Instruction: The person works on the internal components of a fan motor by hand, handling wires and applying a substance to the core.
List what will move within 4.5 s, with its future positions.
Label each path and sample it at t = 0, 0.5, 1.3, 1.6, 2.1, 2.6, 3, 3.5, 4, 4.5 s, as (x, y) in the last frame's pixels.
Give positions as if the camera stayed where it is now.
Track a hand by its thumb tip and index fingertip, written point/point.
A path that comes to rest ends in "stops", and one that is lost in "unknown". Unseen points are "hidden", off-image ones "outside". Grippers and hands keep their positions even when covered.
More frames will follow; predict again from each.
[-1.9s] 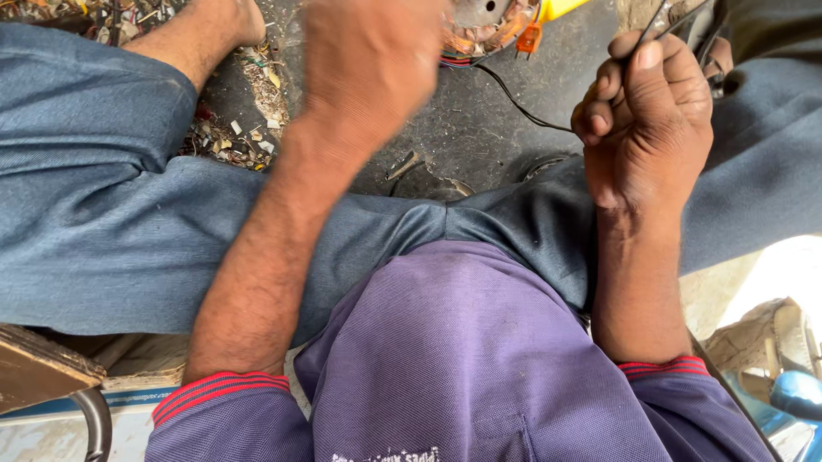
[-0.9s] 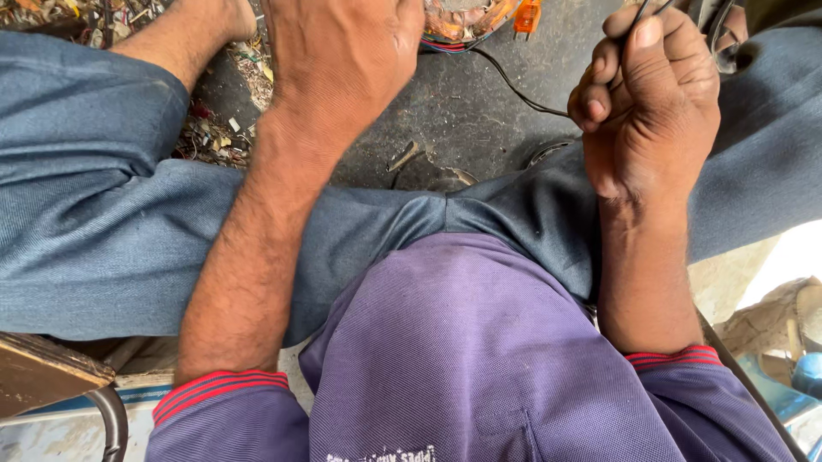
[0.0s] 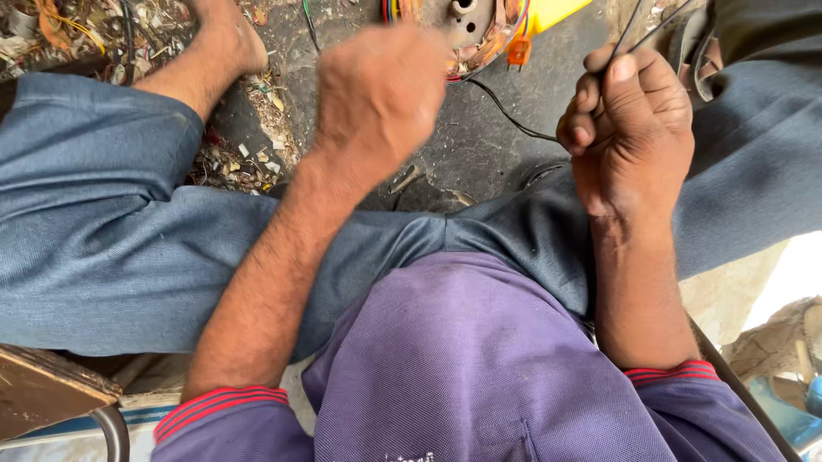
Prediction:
small wooden stick: hidden (459, 29) (422, 28) (429, 29) (440, 30) (450, 32) (426, 22) (437, 23) (449, 45) (447, 7)
black two-lead wire: (606, 72) (604, 76) (600, 73) (598, 72) (597, 76) (591, 74) (597, 77) (557, 131) (538, 34) outside
copper-wound fan motor stator: (465, 18) (465, 18) (465, 18) (465, 18) (465, 18) (465, 18) (465, 18) (465, 18) (455, 13) outside
left hand: (439, 52)/(426, 62) (435, 66)/(441, 57) (403, 53)/(400, 52) (405, 55)/(409, 59) (408, 54)/(415, 49) (424, 47)/(430, 36) (415, 41)/(431, 34) (431, 37)/(440, 14) (423, 41)/(433, 20) (422, 17)/outside
right hand: (630, 55)/(606, 71) (630, 58)/(601, 76) (624, 60)/(596, 78) (623, 58)/(594, 76) (614, 63)/(590, 79) (609, 61)/(586, 79) (612, 62)/(589, 81) (619, 51)/(595, 72) outside outside

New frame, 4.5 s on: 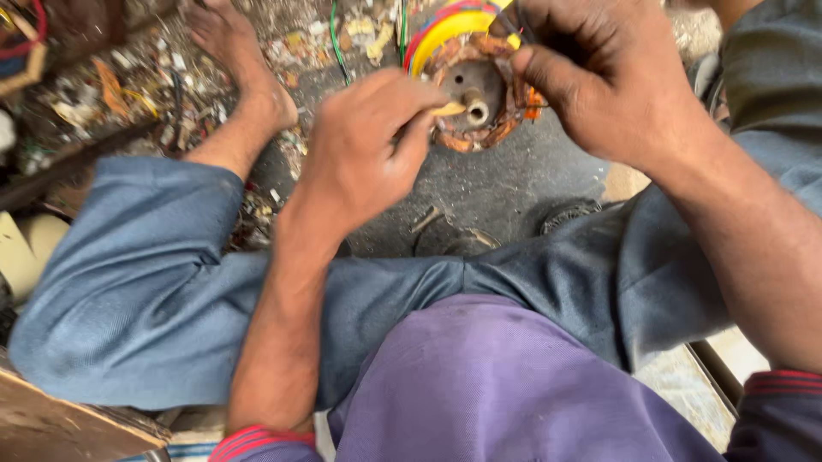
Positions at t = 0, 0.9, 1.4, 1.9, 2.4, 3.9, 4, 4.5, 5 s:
small wooden stick: (446, 110) (445, 126) (447, 133) (448, 139) (450, 145) (440, 133) (451, 143) hidden hidden
black two-lead wire: (511, 26) (555, 102) (558, 121) (587, 113) (563, 102) (548, 137) (551, 140) (549, 135) (578, 10)
copper-wound fan motor stator: (473, 92) (476, 126) stops
left hand: (423, 118)/(434, 99) (415, 130)/(426, 117) (426, 128)/(420, 128) (419, 123)/(416, 124) (430, 147)/(427, 145) (434, 127)/(432, 115) (442, 128)/(440, 116) (439, 120)/(437, 110) (387, 110)/(418, 86)
right hand: (517, 53)/(509, 44) (604, 32)/(584, 73) (593, 61)/(587, 103) (619, 71)/(610, 90) (576, 88)/(569, 115) (584, 92)/(582, 126) (580, 89)/(582, 126) (580, 85)/(585, 122) (627, 59)/outside

